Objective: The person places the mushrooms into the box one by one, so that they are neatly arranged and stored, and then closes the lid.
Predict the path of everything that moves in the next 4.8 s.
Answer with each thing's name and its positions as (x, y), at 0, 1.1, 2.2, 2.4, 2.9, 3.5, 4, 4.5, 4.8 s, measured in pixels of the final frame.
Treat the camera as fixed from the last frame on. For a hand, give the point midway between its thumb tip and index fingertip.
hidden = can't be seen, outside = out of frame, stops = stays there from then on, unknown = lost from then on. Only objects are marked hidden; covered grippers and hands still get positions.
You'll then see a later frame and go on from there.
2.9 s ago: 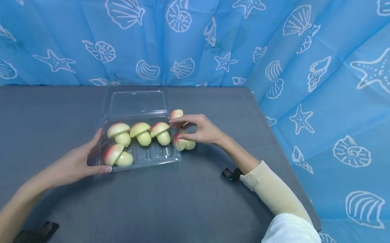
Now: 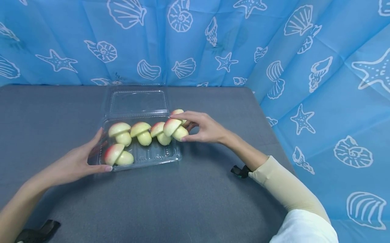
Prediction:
yellow toy mushroom with red-tinted cap: (175, 130) (151, 141) (140, 150) (141, 150) (143, 152) stops
right hand: (180, 130) (156, 142) (145, 150) (147, 149) (149, 150) (159, 142) (168, 130) (177, 121) (182, 117)

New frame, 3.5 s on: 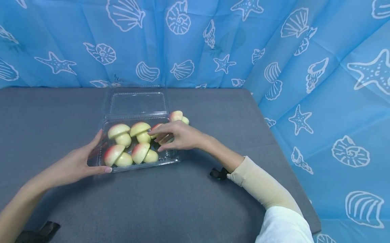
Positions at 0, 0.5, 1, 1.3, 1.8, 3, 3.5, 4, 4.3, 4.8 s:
yellow toy mushroom with red-tinted cap: (178, 118) (178, 118) (178, 118) (178, 118) (178, 120) (185, 115) (187, 117) (182, 120) (177, 125) (169, 134)
right hand: (158, 143) (167, 131) (176, 122) (181, 118) (182, 117) (191, 114) (193, 115) (187, 120) (183, 125) (174, 133)

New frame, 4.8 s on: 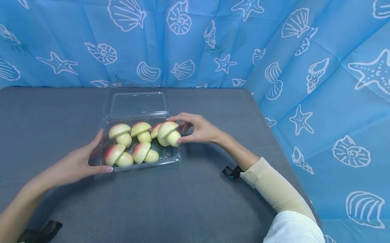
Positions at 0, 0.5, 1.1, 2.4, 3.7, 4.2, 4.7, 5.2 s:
yellow toy mushroom with red-tinted cap: (169, 134) (165, 143) (165, 145) (164, 142) stops
right hand: (175, 132) (171, 141) (170, 145) (175, 118) (173, 105) (173, 102) (175, 101) (180, 101)

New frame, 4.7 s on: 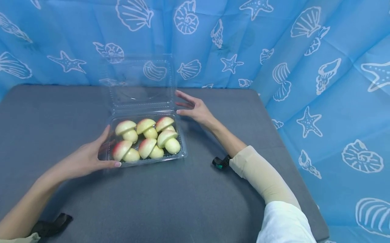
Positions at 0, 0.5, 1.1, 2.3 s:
right hand: (180, 101) (186, 101) (183, 113) (185, 133)

